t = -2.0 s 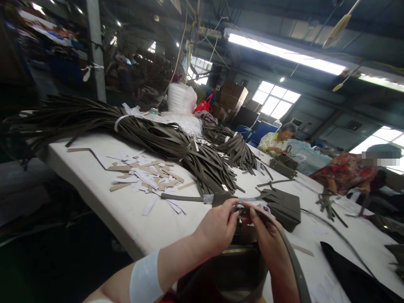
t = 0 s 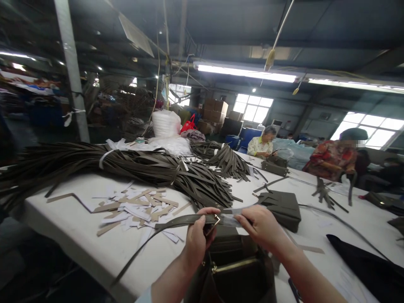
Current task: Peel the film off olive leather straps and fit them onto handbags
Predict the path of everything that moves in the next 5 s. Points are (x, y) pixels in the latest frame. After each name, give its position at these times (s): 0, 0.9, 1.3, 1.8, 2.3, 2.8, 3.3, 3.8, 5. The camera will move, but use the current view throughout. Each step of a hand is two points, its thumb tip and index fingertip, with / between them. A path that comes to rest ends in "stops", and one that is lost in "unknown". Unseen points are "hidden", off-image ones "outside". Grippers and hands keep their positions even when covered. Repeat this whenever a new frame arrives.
olive leather handbag: (235, 269) (258, 272) (239, 286) (249, 276) (252, 261) (243, 279) (241, 269) (232, 273) (227, 269)
olive leather strap with punched holes: (184, 221) (258, 209) (250, 232) (246, 229) (241, 228) (239, 233) (228, 235) (215, 231) (184, 229)
left hand: (205, 214)/(215, 213) (251, 243)/(251, 234) (242, 241)/(241, 234) (239, 237)/(240, 229) (235, 235)/(238, 228) (240, 245)/(242, 233) (233, 238)/(230, 238) (196, 226)/(196, 229) (148, 226)/(146, 224)
right hand: (237, 217)/(246, 228) (247, 223)/(237, 210) (262, 215)/(267, 226) (253, 218)/(259, 225) (249, 230)/(248, 232) (247, 235)/(244, 227) (235, 246)/(234, 236) (238, 240)/(238, 233) (227, 240)/(222, 230)

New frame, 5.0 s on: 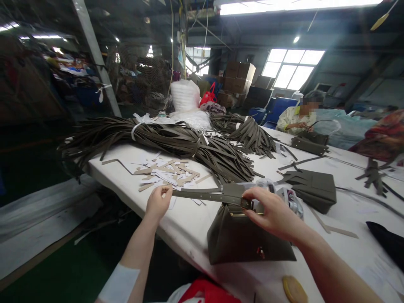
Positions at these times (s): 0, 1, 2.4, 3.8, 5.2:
olive leather handbag: (247, 234) (243, 244) (253, 238) (249, 245) (256, 254)
olive leather strap with punched holes: (205, 195) (241, 210) (244, 220) (241, 232) (243, 233)
left hand: (174, 189)/(172, 187) (255, 217)/(249, 212) (218, 222)/(216, 230) (233, 243)/(230, 248) (239, 237)/(237, 236)
right hand: (248, 210)/(244, 201) (252, 214)/(247, 209) (280, 217)/(271, 203) (246, 207)/(242, 221) (244, 236)/(255, 240)

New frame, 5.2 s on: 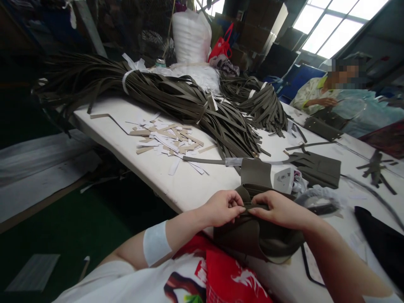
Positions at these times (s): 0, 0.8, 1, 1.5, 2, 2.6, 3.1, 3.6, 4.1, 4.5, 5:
olive leather handbag: (260, 229) (260, 229) (261, 229) (261, 232) (259, 232) (259, 232) (259, 230) (258, 230) (260, 226) (267, 223) (280, 227)
olive leather strap with punched holes: (248, 208) (246, 211) (248, 211) (245, 214) (245, 213) (245, 215) (243, 213) (242, 213) (256, 208) (266, 196) (271, 195)
left hand: (244, 211)/(242, 210) (240, 216)/(237, 214) (241, 215)/(237, 212) (238, 219)/(235, 215) (239, 219)/(236, 215) (241, 222)/(237, 216) (242, 219)/(238, 215) (241, 219)/(237, 213) (248, 207)/(253, 194) (272, 204)/(263, 211) (281, 193)/(267, 199)
right hand: (250, 211)/(260, 215) (250, 215)/(255, 219) (251, 216)/(254, 218) (250, 219)/(252, 220) (250, 221)/(253, 221) (251, 220)/(254, 224) (251, 216)/(253, 220) (250, 218)/(251, 220) (276, 224)/(260, 209) (299, 190)/(291, 187) (324, 183)/(336, 163)

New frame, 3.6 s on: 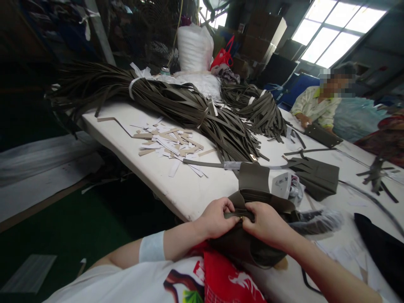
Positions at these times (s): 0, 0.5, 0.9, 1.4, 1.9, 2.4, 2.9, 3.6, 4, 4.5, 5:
olive leather handbag: (254, 231) (255, 227) (262, 224) (273, 227) (274, 229) (276, 235) (281, 239) (270, 237) (271, 239) (273, 231) (277, 232)
olive leather strap with punched holes: (239, 215) (251, 210) (261, 198) (266, 197) (267, 204) (274, 199) (285, 210) hidden hidden (258, 214) (246, 210)
left hand: (238, 220)/(233, 214) (243, 208)/(248, 195) (266, 205)/(258, 212) (274, 194)/(262, 200) (270, 193)/(260, 210) (288, 207)/(278, 210) (292, 215)/(295, 215) (283, 212)/(289, 200) (288, 209)/(296, 200) (282, 199)/(285, 200) (267, 186)/(269, 190)
right hand: (246, 219)/(247, 222) (270, 225)/(256, 211) (294, 193)/(286, 189) (316, 186)/(326, 167) (314, 192)/(287, 187) (305, 206)/(316, 202) (318, 218)/(308, 228) (300, 220)/(294, 225) (287, 219)/(280, 226) (256, 207)/(248, 206) (262, 198)/(246, 204)

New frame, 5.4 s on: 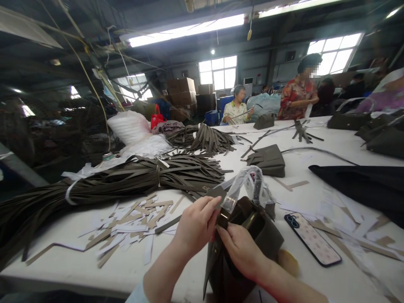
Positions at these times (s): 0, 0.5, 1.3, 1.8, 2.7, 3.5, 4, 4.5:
olive leather handbag: (245, 251) (245, 251) (242, 255) (240, 259) (239, 262) (233, 261) (241, 223) (242, 224)
olive leather strap with punched holes: (213, 251) (212, 251) (215, 258) (224, 225) (228, 224) (207, 254) (217, 223) (218, 224)
left hand: (216, 210)/(222, 201) (217, 210)/(223, 212) (213, 220)/(219, 222) (225, 227)/(217, 201) (226, 225)/(223, 205) (218, 214)/(227, 206) (215, 210)/(226, 214) (214, 209)/(217, 214)
right hand: (218, 224)/(214, 240) (219, 228)/(214, 243) (226, 228)/(222, 234) (234, 217)/(228, 211) (237, 220)/(236, 224) (232, 225)/(228, 225) (219, 230)/(216, 233) (220, 230)/(219, 235)

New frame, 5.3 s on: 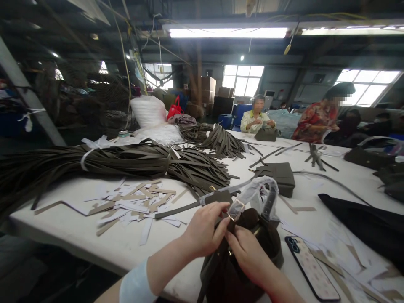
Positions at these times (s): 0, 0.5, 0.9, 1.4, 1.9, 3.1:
olive leather handbag: (243, 257) (240, 260) (236, 268) (236, 260) (241, 247) (239, 270)
olive leather strap with punched holes: (213, 261) (234, 223) (203, 282) (201, 282) (236, 221) (218, 266)
left hand: (227, 224)/(230, 211) (231, 225)/(237, 215) (232, 223)/(234, 209) (230, 223)/(236, 210) (233, 225)/(239, 214) (235, 225)/(245, 220)
right hand: (228, 231)/(221, 235) (244, 219)/(239, 210) (243, 219)/(238, 212) (245, 218)/(238, 214) (248, 224)/(242, 226) (232, 237)/(224, 237)

